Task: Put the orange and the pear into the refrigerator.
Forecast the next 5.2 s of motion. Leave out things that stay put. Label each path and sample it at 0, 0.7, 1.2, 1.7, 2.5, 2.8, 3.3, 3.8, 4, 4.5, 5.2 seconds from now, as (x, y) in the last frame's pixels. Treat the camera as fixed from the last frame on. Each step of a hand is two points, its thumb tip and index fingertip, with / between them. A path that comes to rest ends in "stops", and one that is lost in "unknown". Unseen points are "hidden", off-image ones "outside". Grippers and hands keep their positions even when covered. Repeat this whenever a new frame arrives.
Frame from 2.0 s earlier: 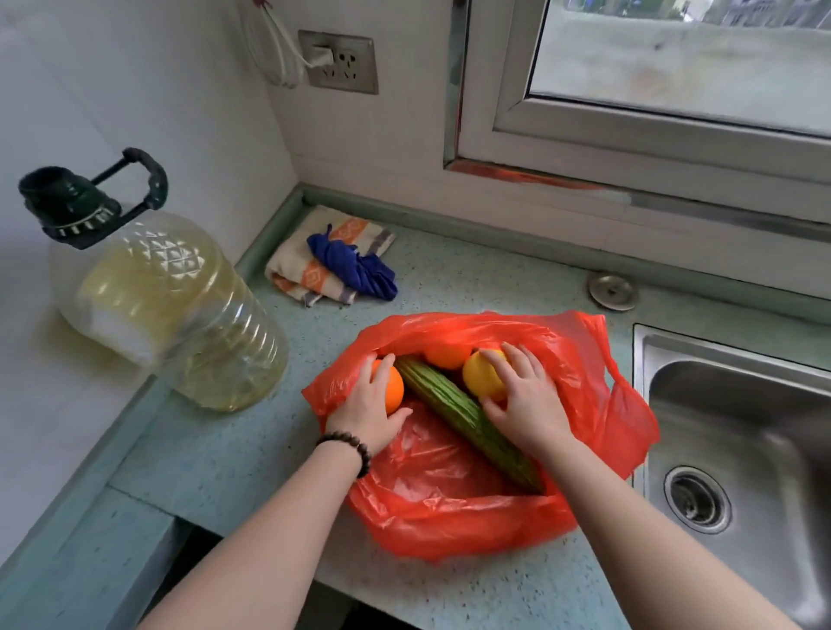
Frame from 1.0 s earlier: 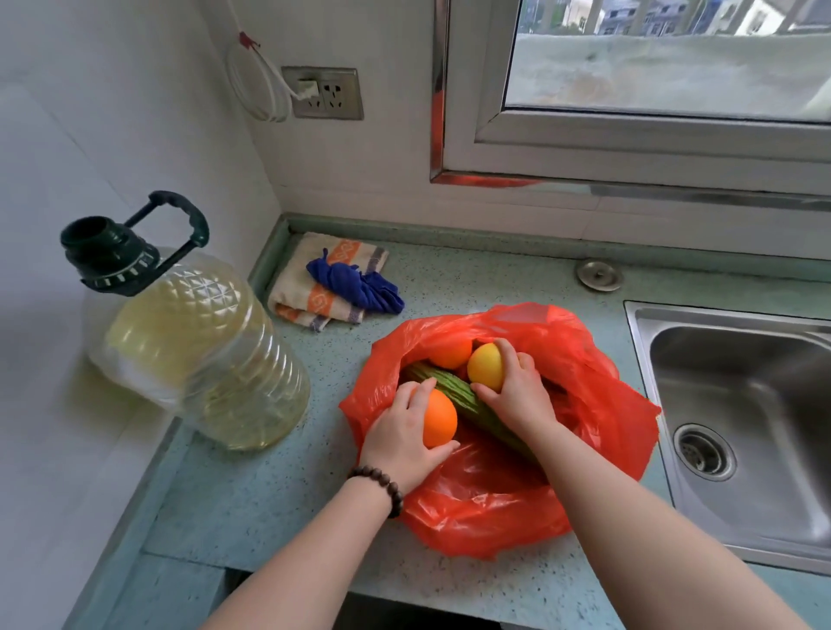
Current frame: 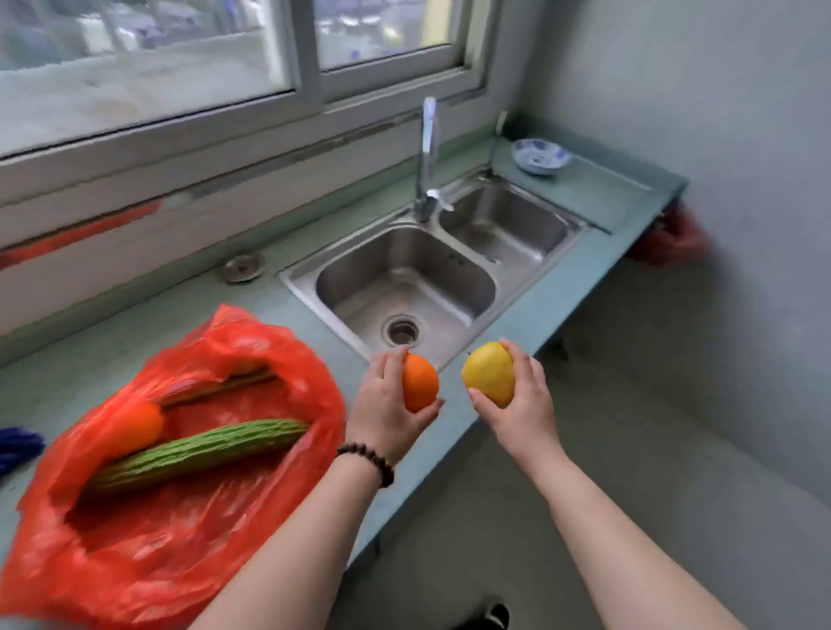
orange: (414, 382) outside outside outside hidden hidden hidden hidden hidden hidden hidden
yellow pear: (490, 373) outside outside outside hidden hidden hidden hidden hidden hidden hidden
left hand: (443, 401)/(407, 349) outside outside outside unknown
right hand: (470, 391)/(498, 340) outside outside outside unknown

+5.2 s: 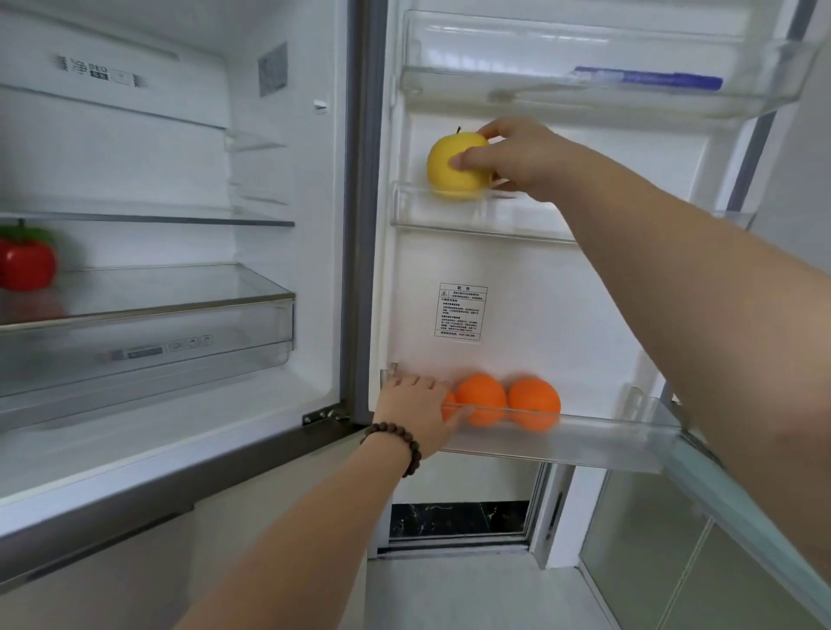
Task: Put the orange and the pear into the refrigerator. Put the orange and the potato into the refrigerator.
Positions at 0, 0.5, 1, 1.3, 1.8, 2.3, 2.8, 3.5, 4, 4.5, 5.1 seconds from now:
yellow pear: (460, 166) (449, 196) (451, 201) (451, 201) (451, 201) hidden hidden hidden hidden hidden hidden
left hand: (471, 404)/(446, 390) (471, 403)/(444, 390) (473, 404)/(447, 391) (467, 408)/(446, 380) outside/(604, 572) unknown
right hand: (448, 164)/(470, 142) (462, 203)/(455, 178) (525, 261)/(531, 223) (560, 461)/(559, 425) outside unknown

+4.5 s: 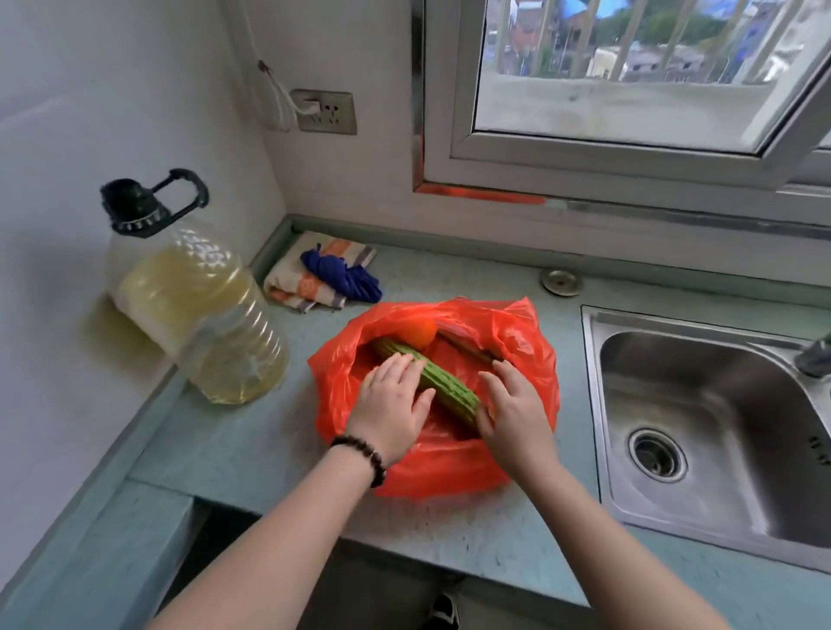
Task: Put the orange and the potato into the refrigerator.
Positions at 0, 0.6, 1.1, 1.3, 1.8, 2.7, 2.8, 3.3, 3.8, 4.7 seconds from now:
orange: (415, 331) (420, 311) (434, 340) (435, 342) (469, 333) outside hidden hidden hidden hidden
potato: hidden (496, 333) (483, 343) (477, 345) (514, 344) hidden hidden hidden hidden hidden
left hand: (430, 386)/(421, 353) (441, 342)/(427, 295) (451, 362)/(440, 310) (452, 359)/(440, 316) (486, 355)/(474, 303) outside unknown
right hand: (482, 411)/(484, 379) (487, 360)/(497, 315) (469, 372)/(482, 320) (462, 366)/(476, 322) (486, 358)/(525, 316) unknown

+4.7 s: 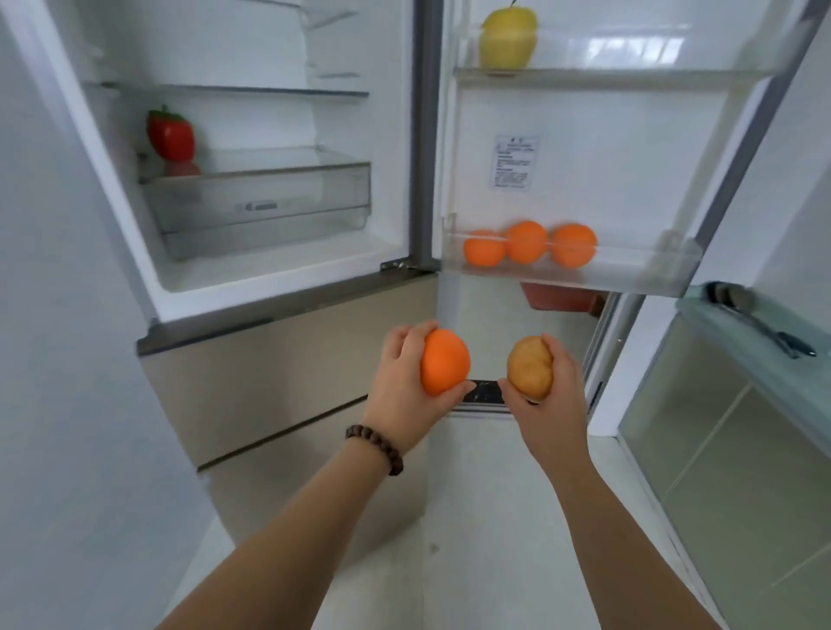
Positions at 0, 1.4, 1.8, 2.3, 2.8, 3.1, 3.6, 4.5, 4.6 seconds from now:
orange: (441, 361) (613, 255) (621, 261) stops
potato: (530, 368) (612, 325) (545, 302) (387, 283) (292, 224) (306, 152) (303, 144) stops
left hand: (472, 383)/(437, 321) (616, 256)/(623, 217) (546, 200)/(535, 180) (331, 212)/(297, 183) (245, 181)/(209, 147) (266, 174)/(238, 172) (265, 172)/(239, 170) (264, 174)/(236, 176) (263, 176)/(235, 178)
right hand: (499, 379)/(541, 332) (580, 327)/(621, 290) (519, 308)/(548, 266) (366, 293)/(378, 246) (271, 238)/(277, 192) (286, 158)/(296, 126) (297, 152)/(294, 127) (289, 153)/(297, 140) (293, 166)/(303, 152)

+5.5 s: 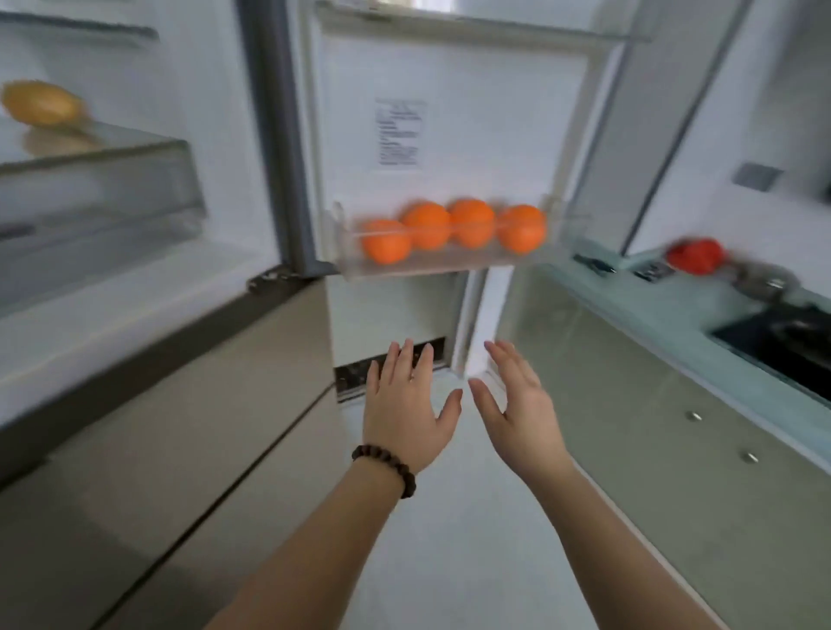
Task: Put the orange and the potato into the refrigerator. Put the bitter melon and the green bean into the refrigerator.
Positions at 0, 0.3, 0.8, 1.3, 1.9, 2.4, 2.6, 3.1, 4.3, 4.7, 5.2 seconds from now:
left hand: (459, 389)/(429, 345) (732, 590)/(689, 508) outside unknown
right hand: (472, 378)/(484, 339) (768, 604)/(791, 559) outside unknown

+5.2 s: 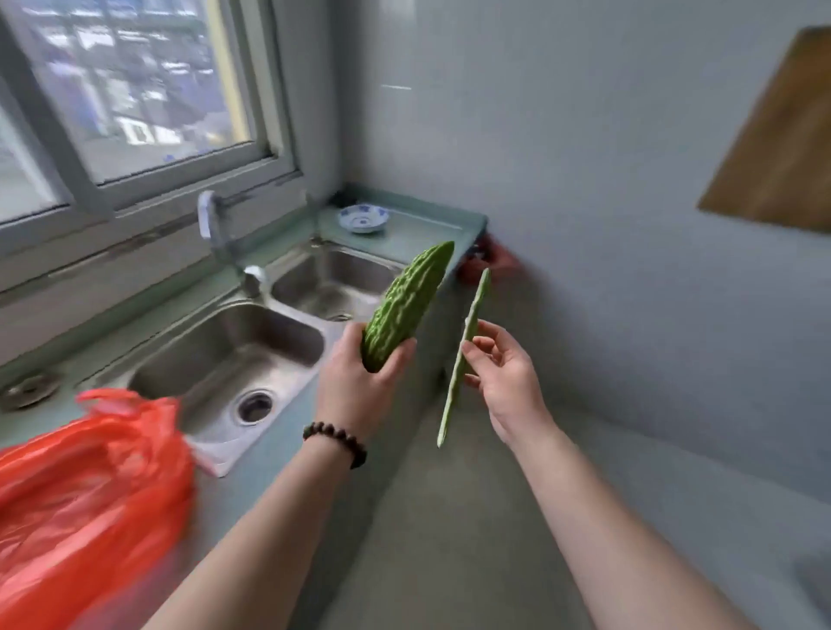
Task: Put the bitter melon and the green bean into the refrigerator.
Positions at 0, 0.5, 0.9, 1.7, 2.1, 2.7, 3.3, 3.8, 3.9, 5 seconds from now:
bitter melon: (396, 321) outside outside outside outside outside outside outside outside outside
green bean: (462, 355) outside outside outside outside outside outside outside outside outside
left hand: (413, 341)/(386, 342) outside/(814, 449) outside outside outside outside outside outside outside outside
right hand: (461, 345)/(464, 327) outside outside outside outside outside outside outside outside outside

